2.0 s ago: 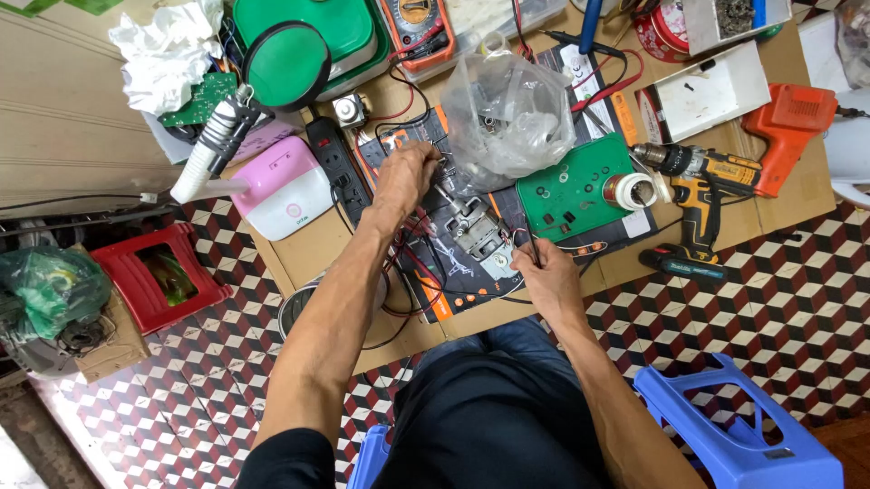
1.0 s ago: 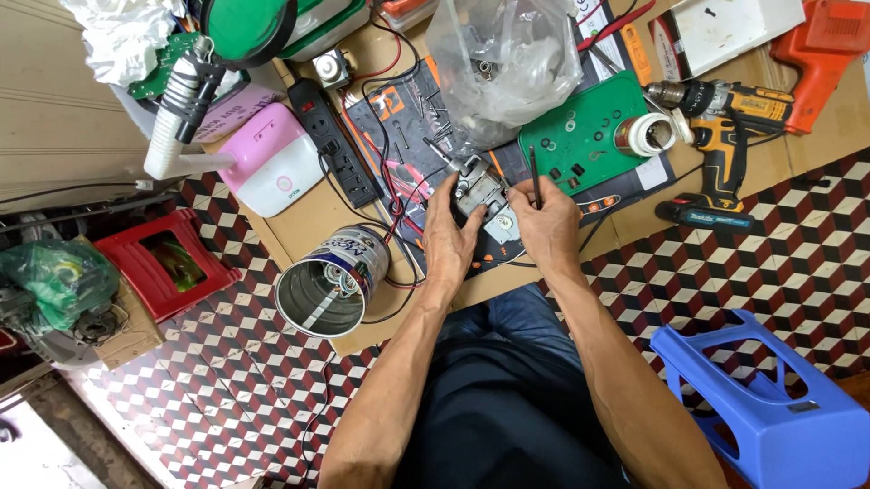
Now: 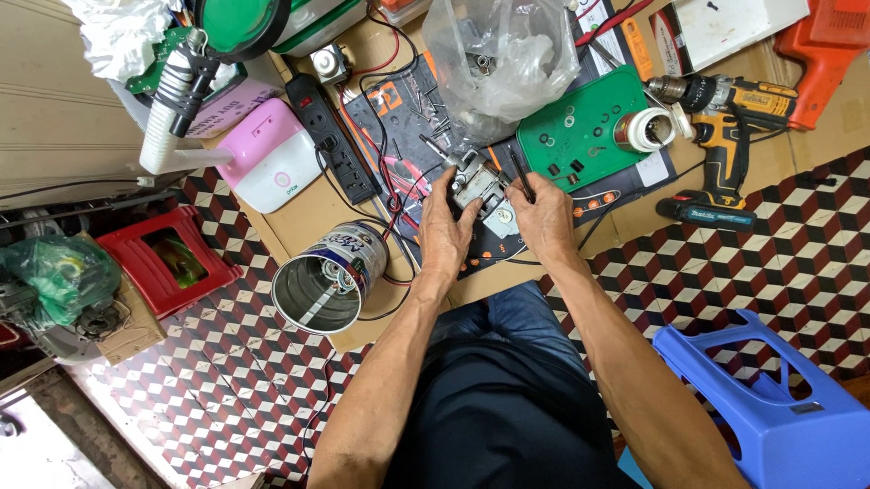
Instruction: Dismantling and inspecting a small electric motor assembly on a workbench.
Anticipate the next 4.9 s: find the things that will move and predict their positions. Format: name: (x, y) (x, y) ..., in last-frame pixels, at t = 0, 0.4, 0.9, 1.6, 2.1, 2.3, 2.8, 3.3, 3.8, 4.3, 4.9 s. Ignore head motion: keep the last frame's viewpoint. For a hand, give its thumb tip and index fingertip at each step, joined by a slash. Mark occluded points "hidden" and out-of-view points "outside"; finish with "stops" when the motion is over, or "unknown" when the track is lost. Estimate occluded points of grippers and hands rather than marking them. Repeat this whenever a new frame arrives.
long screwdriver with purple-blue handle: (529, 196) (532, 191) (573, 220) (553, 239) (554, 239) (554, 238) (557, 219) (544, 210) (543, 206) (550, 219) (549, 215)
left hand: (478, 203)/(450, 169) (478, 204)/(448, 171) (518, 193)/(435, 154) (505, 190)/(451, 153) (503, 191)/(451, 154) (503, 192)/(453, 154) (506, 194)/(452, 153) (508, 193)/(452, 153) (505, 192)/(450, 153) (505, 192)/(449, 152) (506, 175)/(452, 157)
right hand: (509, 189)/(516, 191) (517, 180)/(519, 160) (577, 231)/(569, 212) (560, 250)/(556, 235) (561, 249)/(556, 236) (559, 250)/(557, 234) (542, 217)/(554, 210) (536, 214)/(550, 214) (535, 209)/(548, 209) (535, 209)/(536, 218) (538, 222)/(549, 209)

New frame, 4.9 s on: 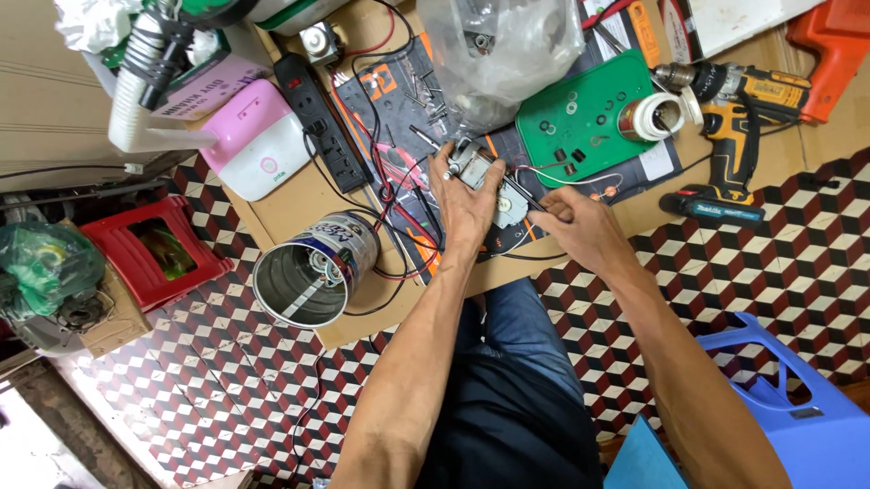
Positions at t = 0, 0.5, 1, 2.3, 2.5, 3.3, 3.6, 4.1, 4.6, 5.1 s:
small metal electric motor: (481, 175) (495, 182) (499, 187) stops
long screwdriver with purple-blue handle: (546, 211) (567, 223) (573, 217) (567, 224) stops
left hand: (503, 166)/(448, 146) (488, 144)/(470, 156) (484, 148)/(471, 155) stops
right hand: (534, 217)/(547, 205) (578, 235)/(580, 218) (587, 223)/(575, 219) (568, 238)/(570, 230) (564, 246)/(568, 235) (566, 239)/(564, 233) (563, 233)/(563, 214) (564, 237)/(566, 220) (571, 219)/(562, 227) (562, 230)/(563, 217)

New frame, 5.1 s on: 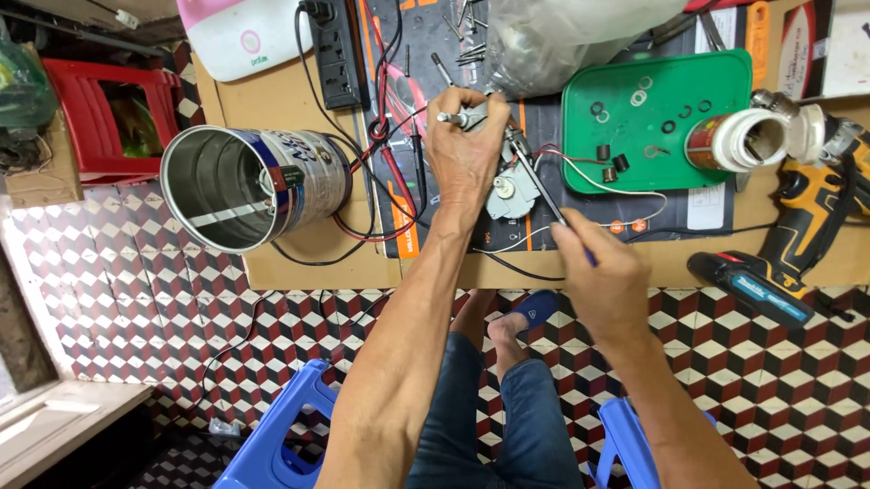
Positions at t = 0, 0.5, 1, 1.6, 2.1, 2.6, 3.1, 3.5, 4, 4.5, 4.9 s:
right hand: (559, 228)/(566, 213) (556, 243)/(557, 229) (566, 223)/(545, 226) (555, 234)/(564, 211) (559, 233)/(569, 214) (567, 245)/(570, 231) (557, 234)/(568, 212) (566, 237)/(554, 226) (547, 241)/(561, 220) (561, 227)/(554, 221) (559, 240)/(559, 230)

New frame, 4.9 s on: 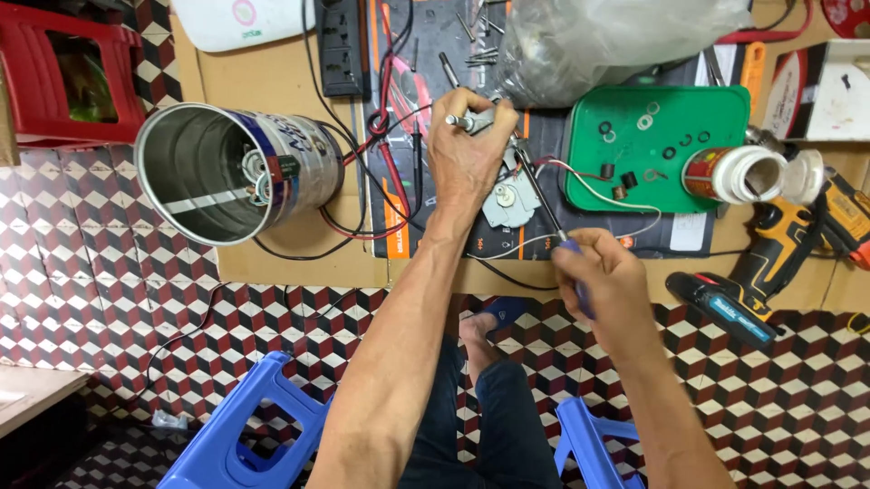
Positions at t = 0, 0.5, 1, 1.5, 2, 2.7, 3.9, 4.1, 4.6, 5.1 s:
long screwdriver with purple-blue handle: (563, 236) (565, 235) (562, 238) (562, 238) (556, 241) (564, 240) (553, 246) (547, 252) (545, 249) (544, 243)
right hand: (563, 252)/(561, 241) (562, 243)/(569, 226) (563, 253)/(558, 244) (557, 250)/(570, 233) (573, 237)/(551, 257) (561, 247)/(567, 230) (547, 262)/(565, 238) (556, 280)/(550, 248) (543, 265)/(559, 271) (538, 265)/(551, 241)

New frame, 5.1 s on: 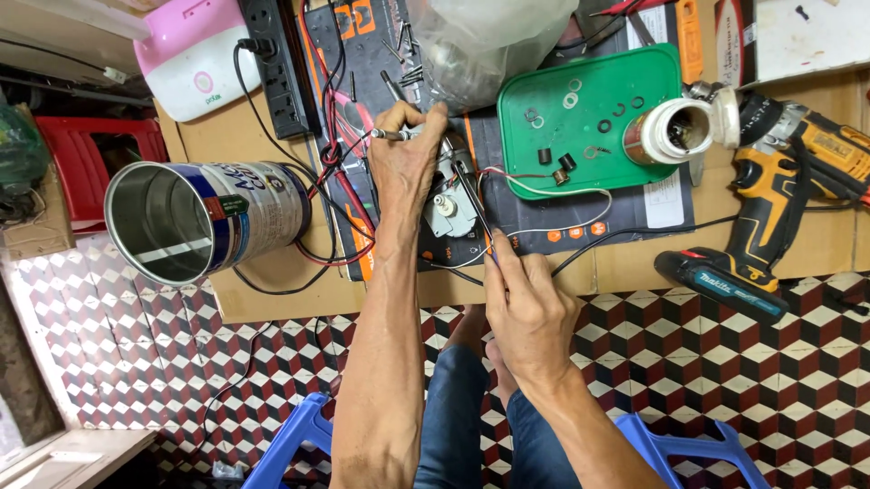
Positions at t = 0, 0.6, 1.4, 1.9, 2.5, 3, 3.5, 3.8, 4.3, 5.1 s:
small metal electric motor: (440, 177) (439, 179) (443, 181) (439, 181) (439, 184) (434, 186) (432, 191) (423, 152) (389, 223) (429, 194)
long screwdriver with purple-blue handle: (491, 240) (487, 242) (492, 248) (488, 245) (491, 247) (488, 257) (493, 256) (545, 326) (512, 457) (407, 367)
left hand: (439, 112)/(423, 128) (431, 112)/(419, 137) (446, 120)/(428, 130) (445, 120)/(428, 133) (442, 119)/(423, 131) (434, 124)/(417, 137) (442, 128)/(424, 133) (348, 174)/(347, 148) (354, 204)/(344, 163) (400, 225)/(381, 175)
right hand: (490, 262)/(496, 237) (486, 254)/(486, 244) (498, 253)/(478, 255) (484, 257)/(472, 253) (487, 258)/(479, 251) (502, 250)/(485, 270) (506, 248)/(472, 260) (564, 326)/(523, 323) (510, 475)/(497, 455) (395, 376)/(398, 364)

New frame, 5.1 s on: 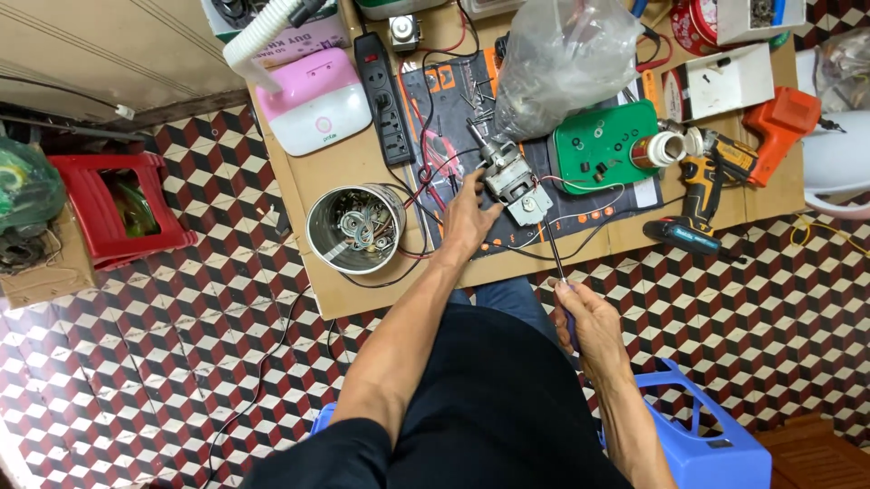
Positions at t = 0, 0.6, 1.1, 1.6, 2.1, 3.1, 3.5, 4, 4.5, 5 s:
small metal electric motor: (513, 181) (508, 177) (494, 171) (477, 192) (471, 205) (496, 197) (490, 197) (500, 197) (512, 188) (508, 190)
long screwdriver with purple-blue handle: (563, 281) (580, 237) (588, 238) (614, 245) (619, 257) (556, 251) (642, 275) (585, 202) (575, 213) (570, 216)
left hand: (500, 204)/(480, 169) (498, 192)/(467, 173) (514, 161)/(458, 169) (459, 164)/(488, 168) (444, 160)/(529, 168) (489, 179)/(489, 176) (489, 184)/(483, 186) (488, 204)/(472, 208) (490, 152)/(491, 152) (480, 148)/(488, 155)
right hand: (563, 285)/(547, 286) (564, 238)/(559, 244) (568, 240)/(567, 252) (597, 247)/(591, 257) (600, 265)/(593, 267) (547, 258)/(546, 267) (630, 285)/(643, 280) (592, 207)/(587, 203) (584, 221)/(574, 218) (580, 223)/(570, 219)

